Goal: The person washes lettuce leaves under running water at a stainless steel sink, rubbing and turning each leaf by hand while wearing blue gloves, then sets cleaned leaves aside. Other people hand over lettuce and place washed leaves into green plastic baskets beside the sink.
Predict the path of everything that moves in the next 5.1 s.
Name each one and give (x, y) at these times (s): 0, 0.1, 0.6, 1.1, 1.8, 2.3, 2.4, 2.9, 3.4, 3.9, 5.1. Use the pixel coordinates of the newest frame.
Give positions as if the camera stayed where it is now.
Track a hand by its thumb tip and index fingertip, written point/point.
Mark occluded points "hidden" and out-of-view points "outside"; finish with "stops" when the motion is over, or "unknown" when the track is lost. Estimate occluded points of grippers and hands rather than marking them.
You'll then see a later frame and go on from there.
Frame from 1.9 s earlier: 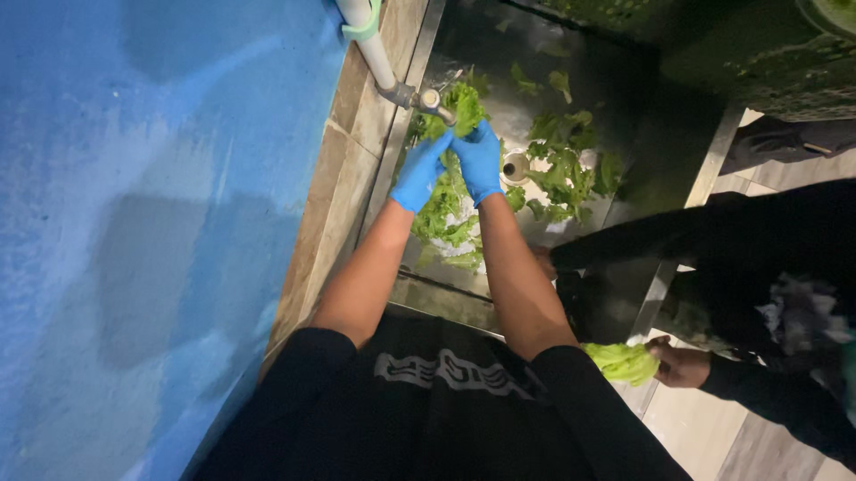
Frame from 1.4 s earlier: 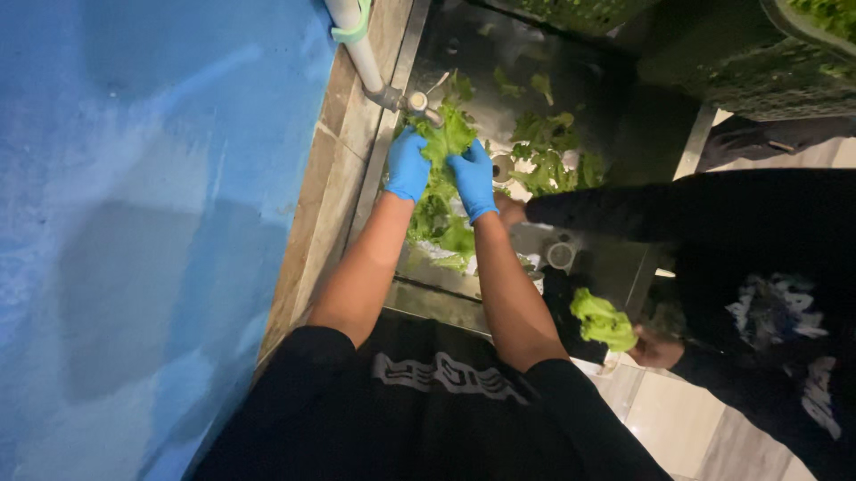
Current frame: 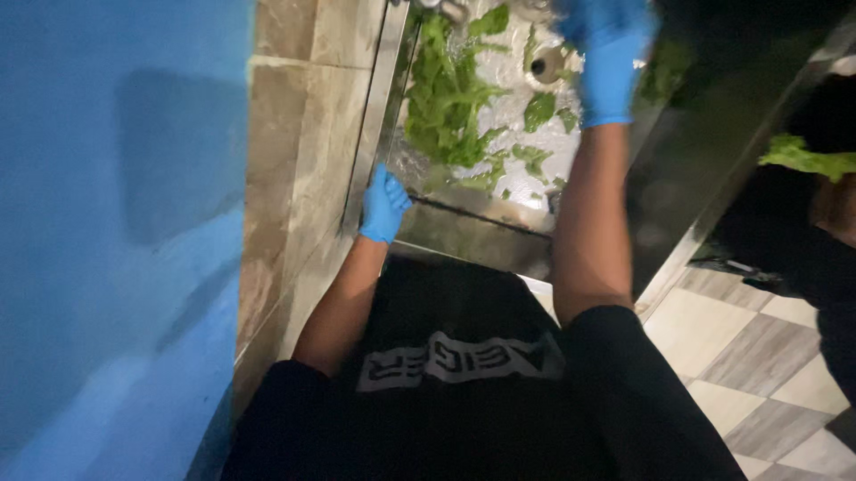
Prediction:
green lettuce leaf: hidden hidden (466, 153) (490, 164) (466, 97) (502, 13) outside outside (479, 6) (476, 11) hidden
left hand: (381, 152)/(386, 183) (374, 158)/(380, 188) (402, 195)/(417, 216) (480, 191)/(475, 135) (473, 93)/(460, 62) (424, 34)/(442, 20) (438, 18)/(460, 6) outside outside outside (484, 98)/(505, 100)

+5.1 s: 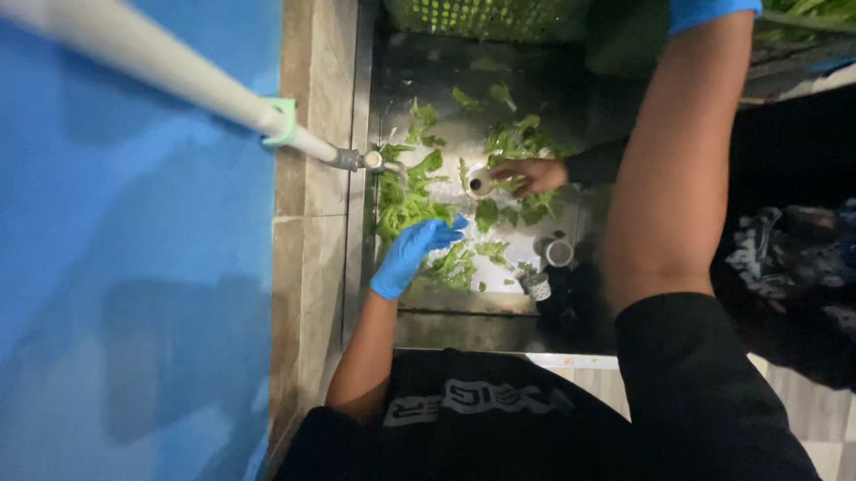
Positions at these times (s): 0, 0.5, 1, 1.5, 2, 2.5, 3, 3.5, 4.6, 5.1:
green lettuce leaf: hidden hidden hidden (428, 227) (420, 186) (403, 173) (410, 171) (399, 177) (411, 180) (438, 141)
left hand: (435, 225)/(453, 223) (419, 240)/(401, 253) (403, 320)/(394, 305) (405, 295)/(397, 281) (418, 183)/(421, 177) (409, 168)/(404, 166) (406, 164)/(402, 165) (385, 172)/(374, 156) (406, 166)/(394, 147) (403, 192)/(405, 168)

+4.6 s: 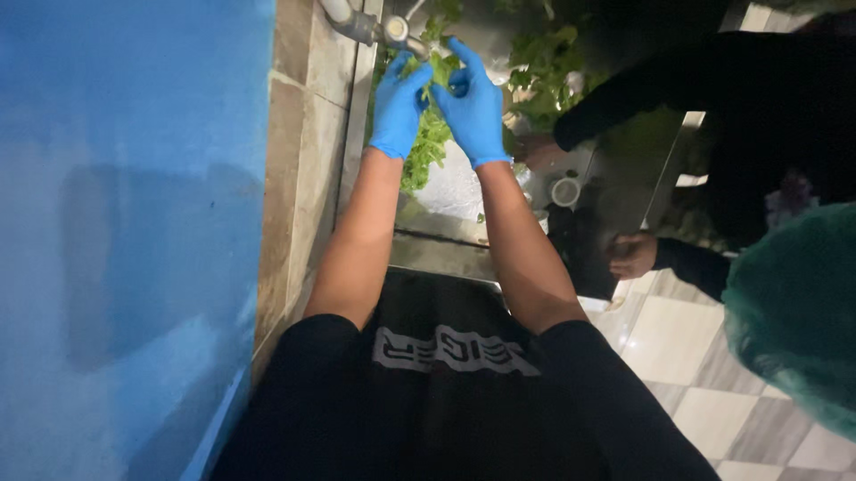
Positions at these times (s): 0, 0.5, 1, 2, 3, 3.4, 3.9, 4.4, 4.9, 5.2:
green lettuce leaf: (433, 69) (480, 17) hidden hidden hidden hidden hidden hidden hidden hidden
green lettuce leaf: hidden hidden hidden (447, 165) (457, 157) (441, 136) (421, 83) (422, 70) (429, 44) (434, 37)
left hand: (431, 51)/(419, 25) (421, 85)/(426, 57) (412, 168)/(423, 162) (442, 174)/(442, 141) (459, 164)/(453, 159) (439, 142)/(435, 134) (428, 80)/(425, 73) (416, 54)/(417, 52) (417, 36)/(416, 36) (444, 37)/(434, 50)
right hand: (429, 76)/(453, 15) (506, 2)/outside unknown

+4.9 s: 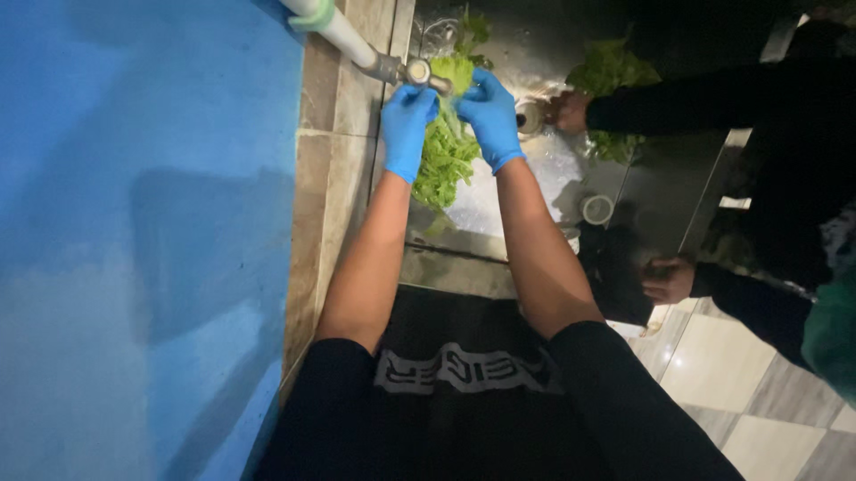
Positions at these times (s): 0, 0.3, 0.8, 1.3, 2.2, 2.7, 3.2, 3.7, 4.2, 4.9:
green lettuce leaf: (452, 77) (456, 71) (438, 85) (448, 103) (456, 97) (485, 100) hidden hidden hidden hidden
green lettuce leaf: hidden hidden hidden hidden hidden hidden hidden hidden (445, 144) (431, 91)
left hand: (440, 71)/(440, 71) (465, 71)/(457, 81) (453, 76)/(451, 82) (444, 77)/(444, 70) (449, 91)/(449, 78) (437, 175)/(438, 175) (424, 249)/(416, 252) (421, 264)/(416, 268) (451, 133)/(454, 139) (463, 102)/(453, 94)
right hand: (446, 86)/(456, 47) (445, 78)/(461, 38) (437, 88)/(448, 42) (454, 108)/(456, 90) (495, 91)/(507, 69) (530, 60)/(537, 43) unknown

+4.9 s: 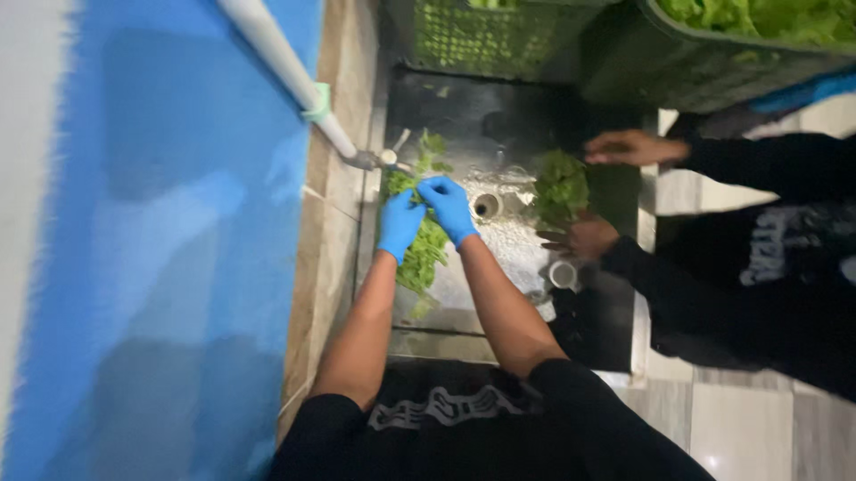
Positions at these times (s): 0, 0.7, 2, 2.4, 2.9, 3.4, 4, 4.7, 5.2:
green lettuce leaf: (409, 184) (416, 196) (415, 177) (407, 189) (446, 214) outside hidden hidden hidden
green lettuce leaf: hidden hidden hidden hidden hidden hidden hidden (411, 232) (409, 191)
left hand: (434, 191)/(426, 187) (416, 182)/(420, 188) (414, 173)/(408, 158) (413, 173)/(397, 158) (428, 224)/(434, 241) (430, 274)/(421, 286) (426, 355)/(416, 373) (413, 309)/(403, 316) (424, 174)/(423, 179)
right hand: (411, 167)/(411, 166) (423, 174)/(423, 174) (424, 180)/(421, 181) (427, 200)/(425, 190) (466, 183)/(473, 183) outside (431, 233)/(436, 236) (410, 229)/(409, 228) (407, 195)/(402, 191)

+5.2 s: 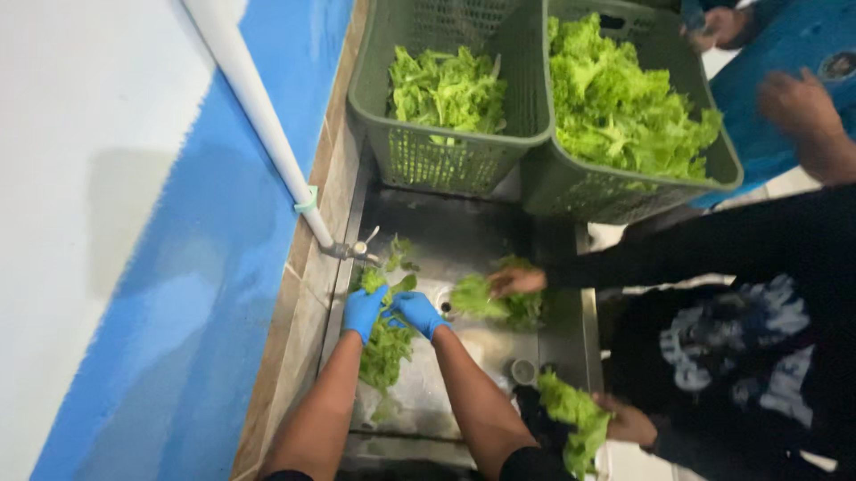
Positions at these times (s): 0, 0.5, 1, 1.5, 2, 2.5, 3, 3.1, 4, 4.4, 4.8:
green lettuce leaf: hidden hidden hidden hidden hidden hidden hidden hidden (393, 330) (388, 290) (383, 293)
left hand: (393, 273)/(392, 277) (387, 267)/(391, 278) (381, 257)/(389, 262) (396, 261)/(402, 259) (385, 283)/(386, 274) (386, 376)/(386, 379) (373, 455)/(370, 458) (379, 466)/(374, 471) (386, 326)/(391, 336) (386, 273)/(389, 267) (374, 273)/(374, 267)
right hand: (378, 289)/(374, 286) (396, 259)/(393, 262) (384, 261)/(388, 254) (395, 292)/(405, 275) (396, 291)/(398, 281) unknown

